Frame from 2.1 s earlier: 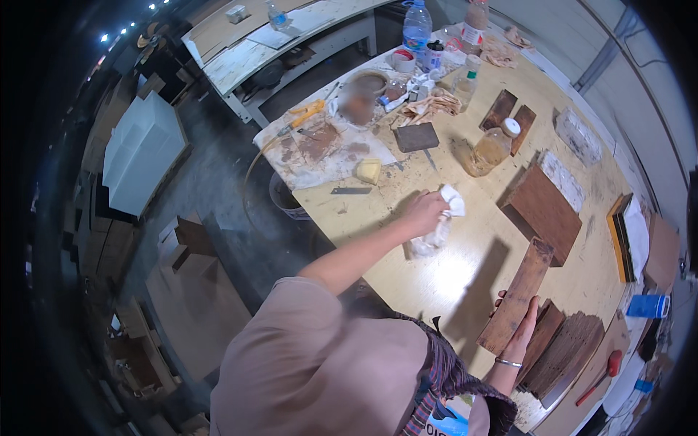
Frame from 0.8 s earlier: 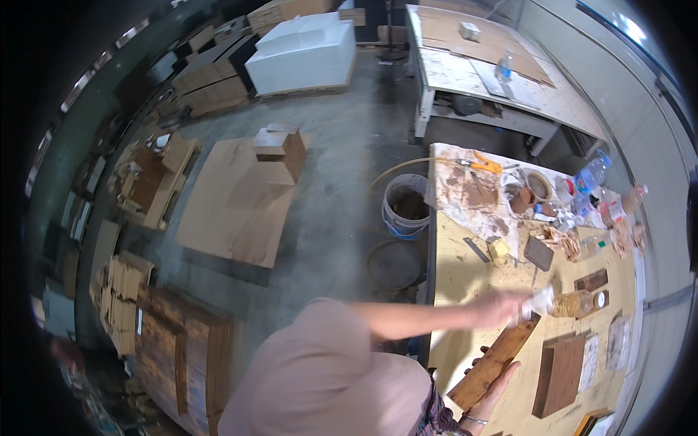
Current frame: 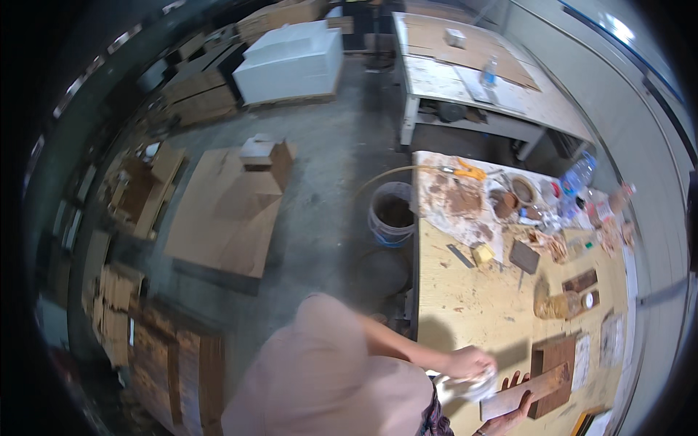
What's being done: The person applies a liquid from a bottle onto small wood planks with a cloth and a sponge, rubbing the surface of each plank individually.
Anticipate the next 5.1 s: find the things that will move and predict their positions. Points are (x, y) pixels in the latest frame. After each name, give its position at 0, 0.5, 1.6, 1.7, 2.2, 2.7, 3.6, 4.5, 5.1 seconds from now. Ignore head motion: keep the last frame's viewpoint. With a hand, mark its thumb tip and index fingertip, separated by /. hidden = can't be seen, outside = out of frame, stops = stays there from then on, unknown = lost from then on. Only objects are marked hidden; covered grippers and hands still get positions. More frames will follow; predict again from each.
stained white cloth: (474, 385) (502, 348) (452, 350) (454, 351) (449, 353) (453, 361) (486, 333) (454, 358) (464, 374)
dark brown wood plank: (526, 393) (515, 348) outside outside outside stops
stack of brown wood planks: (543, 368) (543, 368) (543, 368) (543, 368) (543, 368) (543, 368) (532, 374) (515, 385) (504, 387)
stack of brown wood planks: (564, 360) (564, 360) (564, 360) (564, 360) (564, 360) (564, 360) (564, 360) (559, 362) (529, 375)
left hand: (485, 376)/(492, 375) (507, 348)/(500, 342) (478, 350)/(479, 348) (480, 352)/(481, 350) (470, 359)/(473, 357) (465, 366)/(471, 364) (513, 355)/(537, 333) (456, 368)/(490, 347) (460, 377)/(492, 357)
right hand: (531, 391)/(524, 379) (514, 353)/(506, 336) outside outside outside (523, 389)/(558, 382) (530, 400)/(534, 403) (535, 374)/(570, 359) (521, 387)/(545, 376)

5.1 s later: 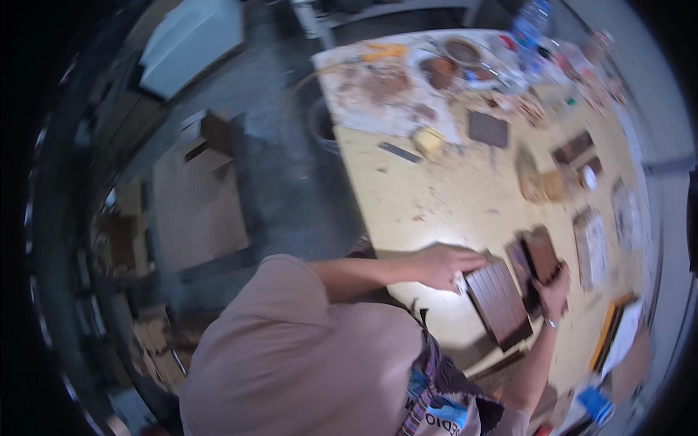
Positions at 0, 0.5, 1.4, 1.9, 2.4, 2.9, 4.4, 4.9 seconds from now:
stained white cloth: (458, 283) (421, 261) (525, 340) (534, 257) (491, 183) stops
yellow sponge: (428, 142) (428, 142) (428, 142) (428, 142) (426, 134) (515, 341) (545, 339) (480, 372)
dark brown wood plank: hidden hidden (538, 327) (471, 323) (504, 328) (507, 332) (513, 349) (537, 363)
stack of brown wood planks: (537, 265) (516, 271) (542, 294) stops
left hand: (453, 291)/(482, 259) (430, 274)/(454, 247) (514, 352)/(541, 343) (532, 267)/(549, 262) (427, 142)/(425, 118) (496, 324)/(523, 329) (519, 324)/(547, 331) (457, 366)/(486, 374)
right hand: (532, 279)/(557, 260) (526, 275)/(533, 266) (550, 340)/(542, 317) (510, 329)/(482, 306) (523, 333)/(513, 310) (526, 330)/(516, 314) (527, 358)/(525, 335) (548, 377)/(551, 362)

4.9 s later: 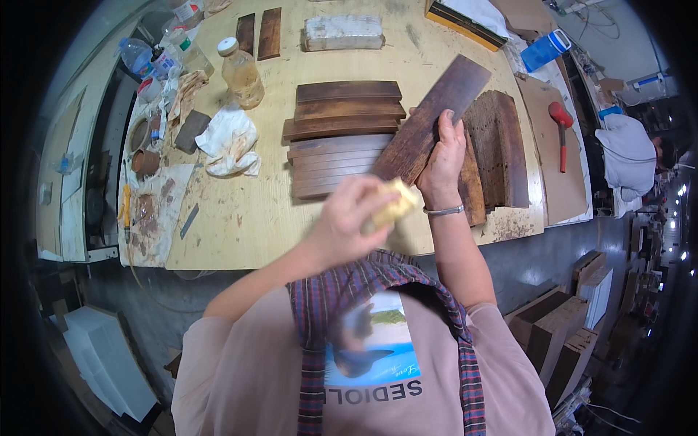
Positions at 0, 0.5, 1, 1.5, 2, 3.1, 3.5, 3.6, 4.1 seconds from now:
yellow sponge: (393, 204) (349, 157) (387, 202) (316, 98) (421, 232) (343, 106) (364, 183) (367, 180) (400, 195)
dark brown wood plank: (432, 122) (439, 139) (404, 160) (387, 177) (417, 162) (399, 167) (439, 154) (440, 158) (422, 163)
left hand: (379, 228)/(394, 198) (349, 184)/(351, 154) (363, 209)/(385, 182) (322, 118)/(325, 87) (394, 234)/(422, 210) (346, 124)/(342, 95) (358, 202)/(367, 173) (361, 205)/(369, 174) (379, 207)/(396, 178)
right hand: (454, 111)/(440, 104) (463, 124)/(449, 114) (406, 153)/(398, 138) (391, 189)/(385, 159) (423, 134)/(388, 139) (423, 143)/(385, 144) (468, 136)/(438, 122) (465, 140)/(436, 127) (447, 137)/(419, 130)

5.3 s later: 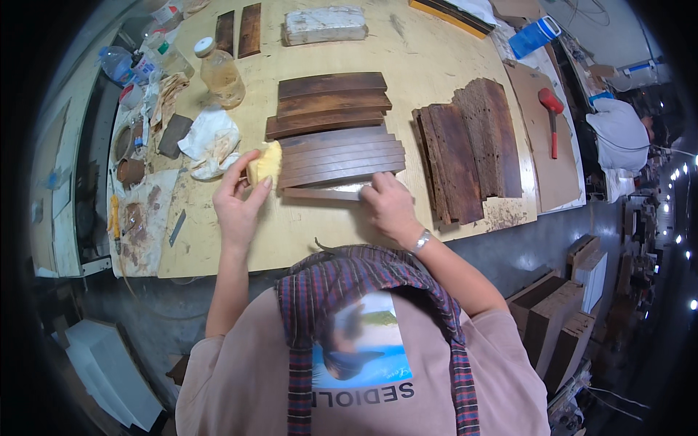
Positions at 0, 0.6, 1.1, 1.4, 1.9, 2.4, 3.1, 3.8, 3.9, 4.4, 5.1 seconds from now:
stained white cloth: (211, 142) (211, 142) (211, 142) (211, 142) (211, 142) (211, 142) (211, 142) (211, 142) (211, 142) (211, 142) (303, 87)
yellow sponge: (265, 165) (355, 167) (375, 225) (380, 193) (368, 200) (412, 224) (292, 99) (353, 165) (360, 183) (242, 140) (182, 232)
dark brown wood plank: (327, 193) (363, 153) (409, 114) (414, 116) (377, 140) (388, 157) (369, 181) (397, 143) (392, 148) (370, 173) (368, 135)
left hand: (265, 180)/(253, 153) (339, 189)/(352, 160) (361, 227)/(377, 202) (368, 213)/(376, 184) (345, 208)/(362, 177) (384, 228)/(406, 202) (299, 113)/(296, 86) (349, 194)/(358, 161) (350, 207)/(362, 176) (244, 157)/(241, 133) (288, 116)/(302, 84)
right hand: (364, 203)/(370, 195) (384, 161)/(381, 160) (414, 122)/(418, 123) (416, 124)/(422, 125) (387, 155)/(386, 145) (408, 149)/(375, 156) (391, 181)/(355, 193) (422, 134)/(382, 134) (416, 135)/(378, 136) (393, 167)/(358, 177) (389, 121)/(354, 129)

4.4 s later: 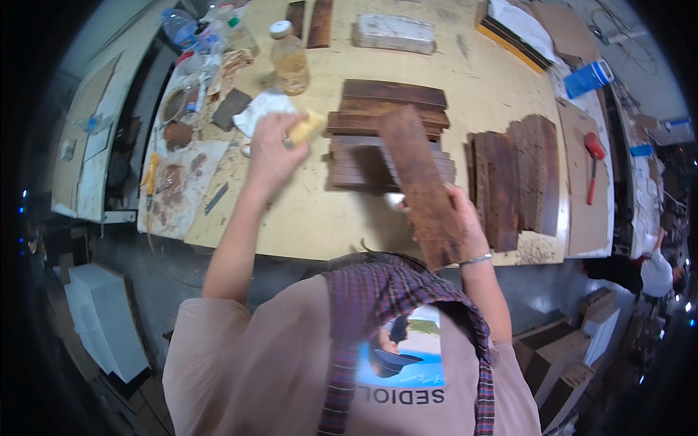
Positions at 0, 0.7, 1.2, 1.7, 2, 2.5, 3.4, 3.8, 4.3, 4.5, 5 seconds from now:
stained white cloth: (262, 112) (376, 90) (428, 173) (378, 180) (261, 142) stops
yellow sponge: (303, 128) (221, 204) (221, 204) (221, 204) (253, 199) (353, 185) (387, 183) (381, 184) (337, 180) (315, 164) (384, 147)
dark brown wood plank: (422, 186) (425, 148) (451, 144) (473, 149) (464, 154) (455, 142) (479, 154) (506, 181) (506, 193) stops
dark brown wood plank: hidden hidden hidden hidden hidden hidden hidden hidden (374, 195) (377, 190) (406, 185)
left hand: (301, 145)/(302, 121) (353, 115)/(372, 87) (413, 210)/(434, 200) (367, 185)/(380, 167) (242, 191)/(230, 166) (348, 205)/(347, 161) (380, 203)/(385, 160) (373, 202)/(375, 164) (334, 194)/(328, 162) (319, 180)/(307, 147) (376, 161)/(390, 124)
right hand: (445, 184)/(410, 187) (448, 140)/(412, 140) (473, 136)/(436, 132) (504, 141)/(467, 132) (473, 147)/(455, 137) (457, 130)/(443, 120) (475, 153)/(464, 143) (492, 198)/(513, 177) (412, 199)/(414, 193) (409, 209)/(414, 209) (421, 192)/(411, 190)

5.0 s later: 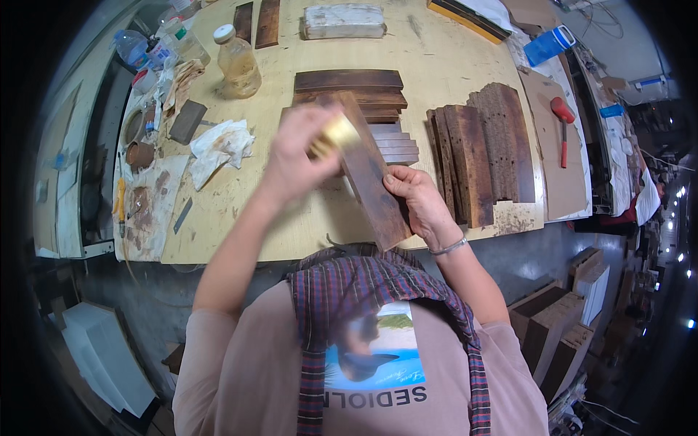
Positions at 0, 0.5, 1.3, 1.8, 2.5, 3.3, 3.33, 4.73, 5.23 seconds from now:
stained white cloth: (221, 149) (221, 149) (221, 149) (221, 149) (221, 149) (221, 149) (221, 149) (221, 149) (239, 133)
yellow sponge: (335, 135) (315, 100) (347, 176) (367, 181) (380, 198) (336, 114) (322, 97) (242, 163) (228, 216)
dark brown wood plank: (368, 171) (361, 173) (419, 131) (426, 133) (453, 121) (379, 161) (377, 164) (408, 176) (379, 151)
left hand: (332, 150)/(340, 111) (321, 120)/(323, 77) (345, 193)/(365, 159) (355, 195)/(375, 160) (378, 213)/(388, 175) (339, 134)/(346, 97) (325, 110)/(326, 74) (247, 169)/(240, 144) (226, 138)/(232, 120)
right hand: (384, 176)/(373, 175) (393, 200)/(388, 190) (422, 141)/(425, 134) (425, 143)/(431, 136) (443, 137)/(458, 130) (395, 173)/(385, 159) (395, 178)/(386, 160) (434, 177)/(387, 174) (403, 147)/(361, 150)

